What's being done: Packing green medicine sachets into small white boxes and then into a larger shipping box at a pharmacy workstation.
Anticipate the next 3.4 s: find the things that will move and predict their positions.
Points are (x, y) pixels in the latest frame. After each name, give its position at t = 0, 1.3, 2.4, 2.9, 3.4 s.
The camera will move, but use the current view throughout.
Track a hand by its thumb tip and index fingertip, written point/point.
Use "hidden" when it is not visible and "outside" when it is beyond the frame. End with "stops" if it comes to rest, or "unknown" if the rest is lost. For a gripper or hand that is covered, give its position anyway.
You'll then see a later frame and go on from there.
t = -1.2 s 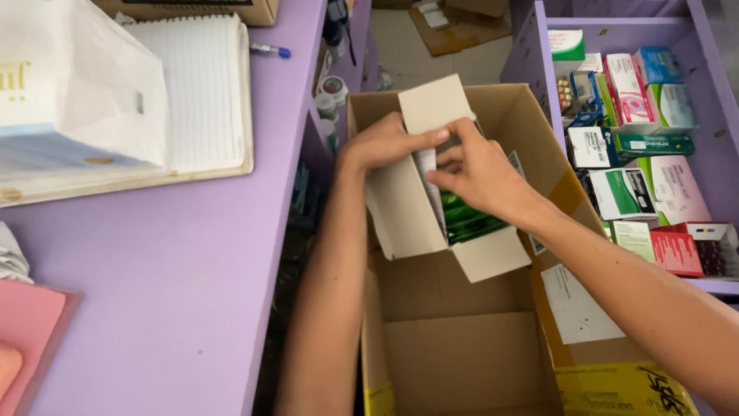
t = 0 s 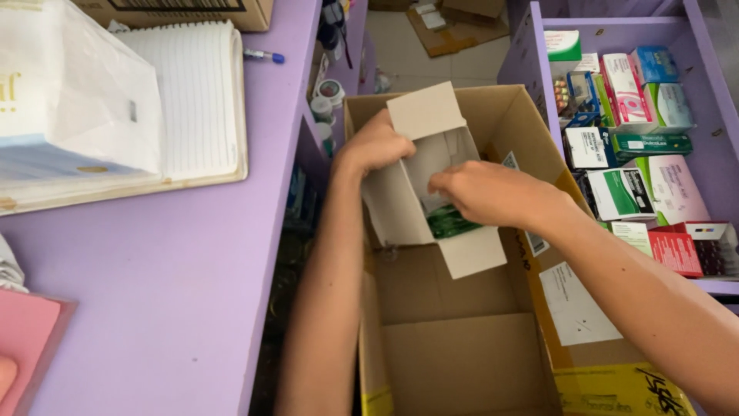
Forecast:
small white medicine box: (441, 183) (439, 196) (439, 198) (442, 203) (440, 219)
bunch of green medicine sachets: (451, 221) (438, 233) (441, 233) (444, 237) (441, 246)
left hand: (410, 149)/(419, 118) (412, 157)/(417, 140) (409, 160)/(413, 149) (411, 162)/(414, 152) (415, 182)/(428, 167)
right hand: (454, 196)/(438, 195) (452, 248)/(436, 199) (443, 235)/(436, 192) (444, 223)/(437, 189) (452, 183)/(456, 146)

